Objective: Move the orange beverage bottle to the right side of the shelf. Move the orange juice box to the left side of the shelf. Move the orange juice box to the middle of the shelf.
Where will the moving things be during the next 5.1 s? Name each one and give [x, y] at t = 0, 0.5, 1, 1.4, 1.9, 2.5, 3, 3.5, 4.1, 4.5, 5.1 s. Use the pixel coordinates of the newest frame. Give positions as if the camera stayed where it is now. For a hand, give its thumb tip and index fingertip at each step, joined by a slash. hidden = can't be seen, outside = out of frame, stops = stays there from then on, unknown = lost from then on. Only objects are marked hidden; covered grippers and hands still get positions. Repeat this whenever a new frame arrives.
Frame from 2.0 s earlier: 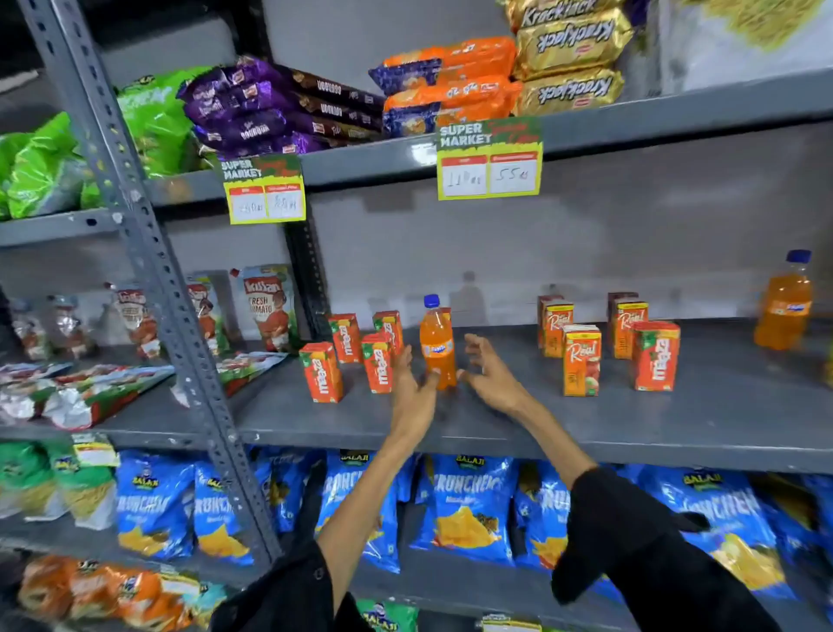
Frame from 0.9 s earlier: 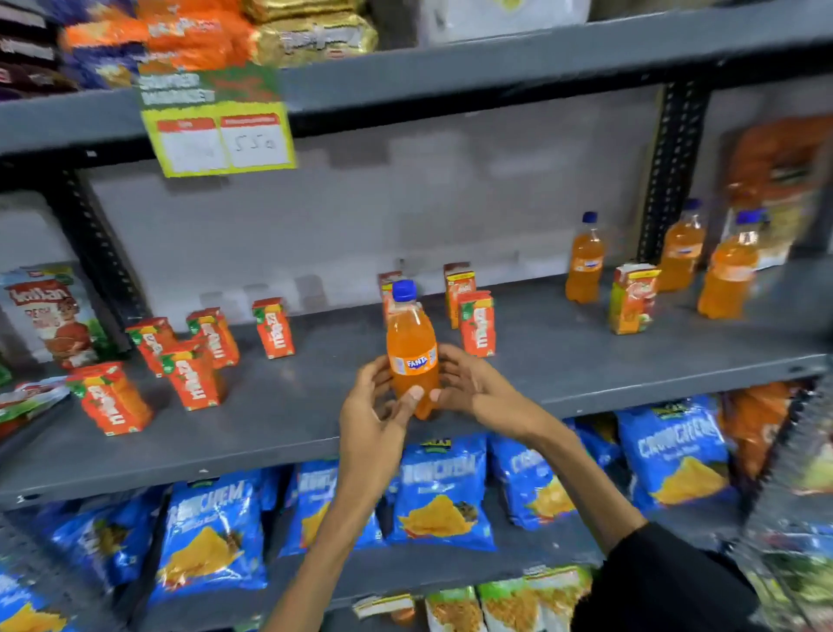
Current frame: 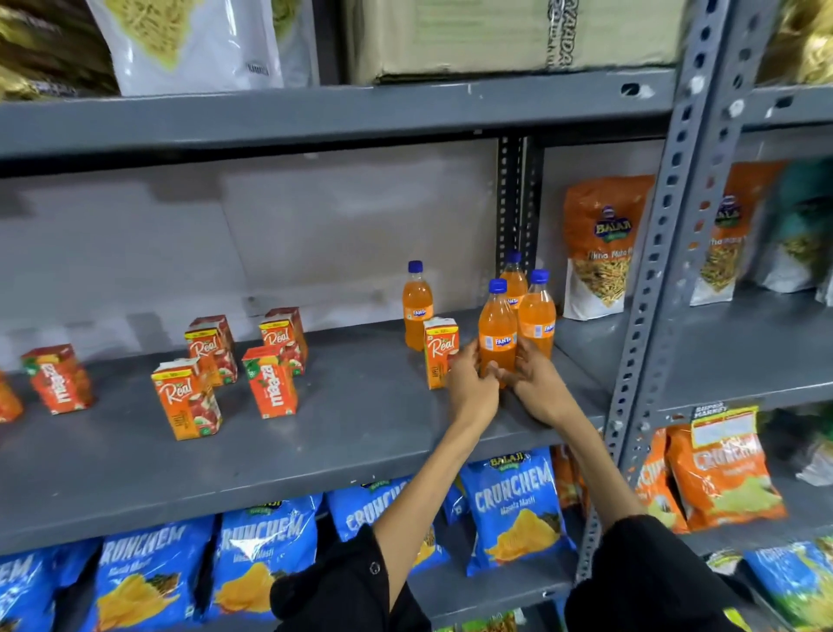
orange Maaza juice box: [271, 381] [271, 381] [271, 381] [273, 378] [250, 409] [25, 449] [25, 419] [16, 420] stops
orange Real juice box: [441, 353] [441, 353] [441, 353] [441, 353] [441, 353] [441, 353] [441, 353] [441, 353] [441, 353] [445, 349] [363, 367]
left hand: [493, 364]/[490, 339] [475, 387]/[468, 364] [277, 402]/[272, 386] [270, 400]/[267, 378] [246, 436]/[240, 404] [16, 479]/[20, 441] [16, 451]/[21, 420] outside [380, 394]/[372, 378] [429, 376]/[415, 346] [343, 394]/[338, 365]
right hand: [494, 372]/[499, 337] [505, 382]/[512, 356] [306, 403]/[324, 365] [278, 405]/[288, 369] [256, 437]/[254, 401] [31, 477]/[28, 442] [35, 444]/[50, 414] [80, 453]/[72, 433] [441, 376]/[443, 362] [441, 372]/[445, 353] [353, 394]/[366, 362]

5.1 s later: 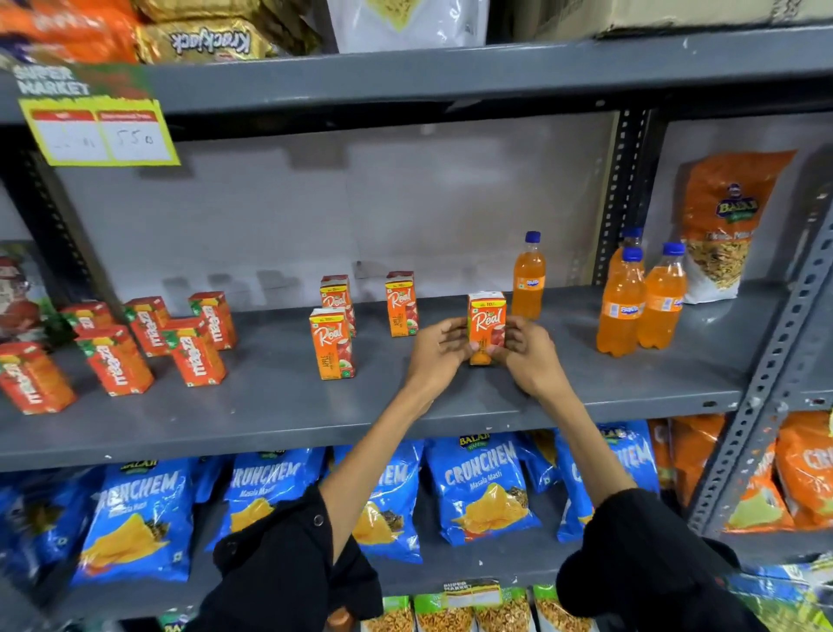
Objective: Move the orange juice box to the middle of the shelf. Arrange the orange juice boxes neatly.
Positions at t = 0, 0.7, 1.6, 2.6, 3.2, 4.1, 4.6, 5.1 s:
orange Real juice box: [487, 328] [408, 342] [404, 342] [404, 342] [404, 342] [405, 340] [401, 333] [401, 332]
left hand: [472, 350]/[463, 324] [398, 362]/[395, 337] [108, 390]/[76, 368] [118, 388]/[85, 378] [124, 391]/[83, 378] [366, 370]/[310, 350] [351, 366]/[310, 349] [352, 367]/[309, 349]
right hand: [481, 352]/[490, 324] [406, 365]/[416, 338] [177, 375]/[234, 335] [167, 386]/[214, 357] [154, 386]/[207, 359] [377, 370]/[439, 346] [382, 366]/[422, 343] [383, 365]/[423, 342]

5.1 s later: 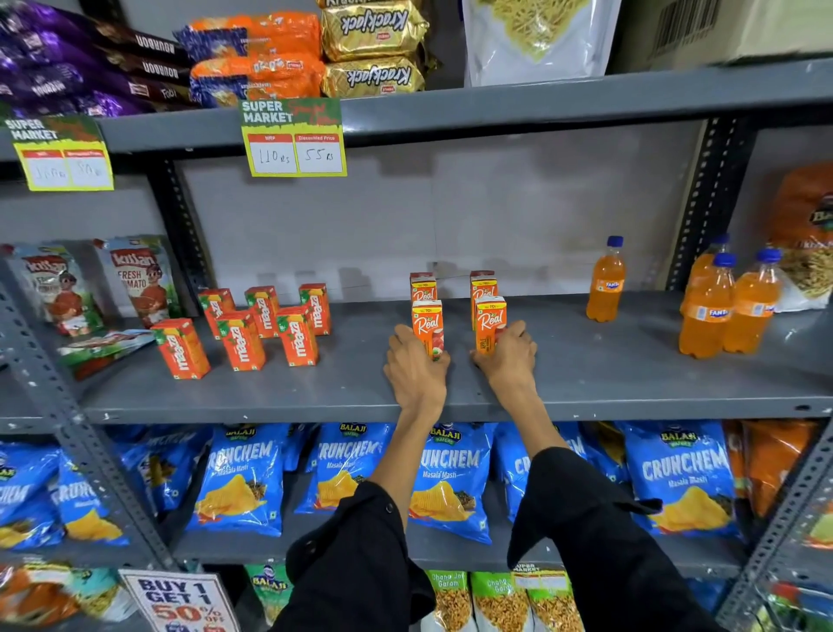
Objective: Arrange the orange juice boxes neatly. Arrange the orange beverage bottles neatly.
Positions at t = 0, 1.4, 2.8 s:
orange Fanta bottle: [708, 309] [713, 302] [647, 301]
orange Real juice box: [427, 327] [447, 331] [447, 331]
left hand: [446, 354]/[410, 336] [734, 341]/[692, 318] [666, 338]/[623, 317]
right hand: [473, 354]/[509, 335] [736, 339]/[740, 327] [723, 338]/[755, 320]

